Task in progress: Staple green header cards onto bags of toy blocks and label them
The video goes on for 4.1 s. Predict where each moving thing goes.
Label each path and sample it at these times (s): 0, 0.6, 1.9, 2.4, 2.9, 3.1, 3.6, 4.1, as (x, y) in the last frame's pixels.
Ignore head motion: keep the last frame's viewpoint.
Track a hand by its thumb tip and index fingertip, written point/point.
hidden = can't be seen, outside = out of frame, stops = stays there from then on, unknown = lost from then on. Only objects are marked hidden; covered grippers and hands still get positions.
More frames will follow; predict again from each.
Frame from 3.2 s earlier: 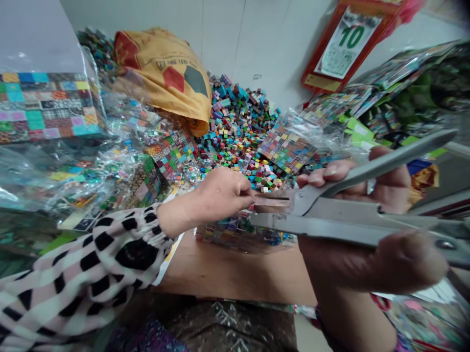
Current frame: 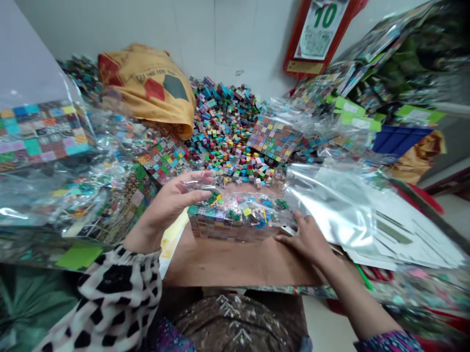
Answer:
metal plier stapler: (295, 233) (307, 244) stops
left hand: (211, 195)/(209, 176) (201, 187)/(203, 182) (194, 177)/(207, 171) (193, 178)/(206, 174) (191, 176)/(203, 172) stops
right hand: (278, 233)/(293, 211) (296, 193)/(294, 188) (211, 199)/(207, 207) (212, 200)/(206, 207) (272, 214)/(269, 204) (275, 226)/(275, 209) (266, 202)/(265, 204) (262, 209)/(263, 217)

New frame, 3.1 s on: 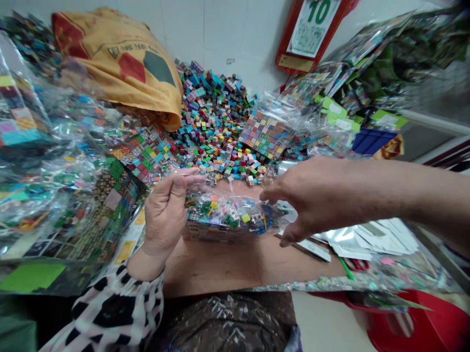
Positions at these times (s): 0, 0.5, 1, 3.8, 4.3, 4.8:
clear bag of toy blocks: (231, 214) (229, 214) (227, 214) (245, 207) stops
left hand: (183, 177)/(199, 176) (183, 176)/(199, 179) (182, 176)/(199, 177) (65, 302)/(59, 292) (50, 319)/(51, 302) (40, 310)/(45, 307)
right hand: (277, 231)/(276, 212) (268, 205)/(265, 207) (263, 213)/(264, 222) (150, 334)/outside (90, 305)/(96, 304) (88, 299)/(87, 290)

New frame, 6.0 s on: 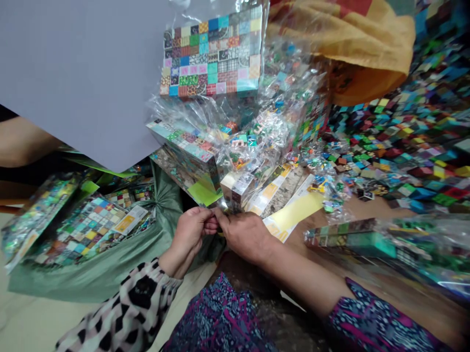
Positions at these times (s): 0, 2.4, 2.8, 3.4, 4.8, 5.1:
green Module World header card: hidden hidden (250, 311) outside (366, 327) (360, 330)
green Module World header card: hidden hidden (250, 311) outside (366, 327) (360, 330)
right hand: (224, 225)/(215, 209) (227, 224)/(210, 212) outside outside outside/(384, 347) outside

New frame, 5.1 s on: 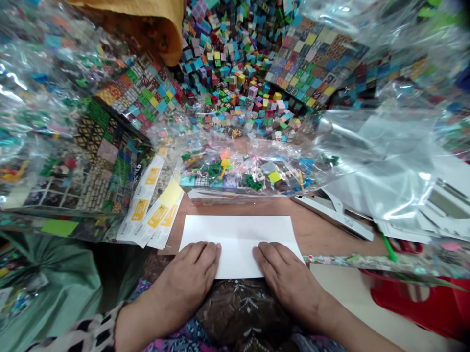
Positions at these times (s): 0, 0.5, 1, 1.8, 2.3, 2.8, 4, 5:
green Module World header card: (239, 246) (240, 244) (239, 245) (236, 236) (240, 240) (244, 238) (238, 238) (236, 226)
green Module World header card: (239, 246) (240, 244) (239, 245) (236, 230) hidden hidden hidden (236, 224)
left hand: (204, 266)/(221, 251) (206, 265)/(220, 253) (201, 267)/(218, 261) (209, 245)/(214, 243) (211, 251)/(221, 227) (221, 257)/(224, 225) (218, 263)/(226, 228) (177, 256)/(182, 231)
right hand: (270, 266)/(253, 250) (273, 264)/(254, 246) (272, 266)/(252, 254) (260, 240)/(263, 235) (247, 233)/(263, 222) (239, 250)/(240, 225) (249, 256)/(247, 218) (261, 257)/(259, 235)

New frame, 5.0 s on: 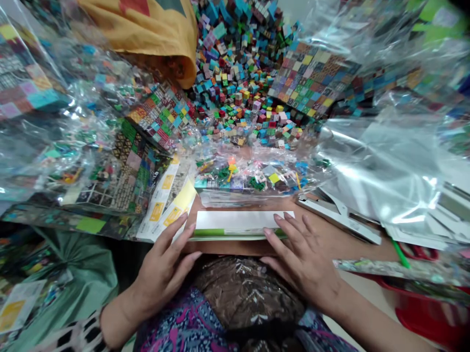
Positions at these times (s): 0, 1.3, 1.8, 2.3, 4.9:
green Module World header card: (242, 225) (238, 231) (309, 233) (282, 231) (266, 160)
green Module World header card: (242, 223) (236, 231) (190, 163) outside (210, 108)
left hand: (190, 251)/(195, 227) (200, 248)/(208, 249) unknown
right hand: (266, 255)/(263, 234) (267, 226)/(273, 240) (305, 214)/(299, 222) (307, 223)/(309, 238) (353, 156)/(326, 139)

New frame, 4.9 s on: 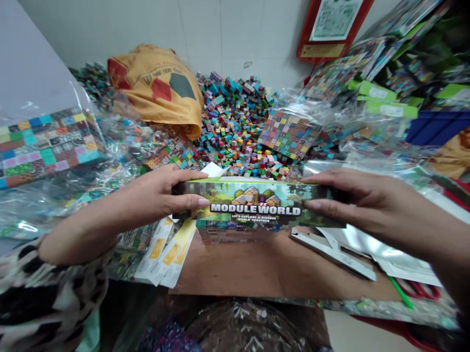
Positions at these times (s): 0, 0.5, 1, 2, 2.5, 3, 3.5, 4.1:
left hand: (208, 201)/(207, 180) (208, 197)/(208, 183) (205, 192)/(210, 173) (206, 206)/(210, 185) (212, 201)/(213, 197) (218, 202)/(206, 209) (235, 201)/(223, 200) (231, 198)/(219, 202)
right hand: (308, 204)/(296, 188) (305, 203)/(293, 186) (301, 184)/(294, 189) (313, 213)/(306, 189) (299, 213)/(290, 192) (294, 210)/(290, 206) (266, 199)/(268, 201) (276, 203)/(280, 202)

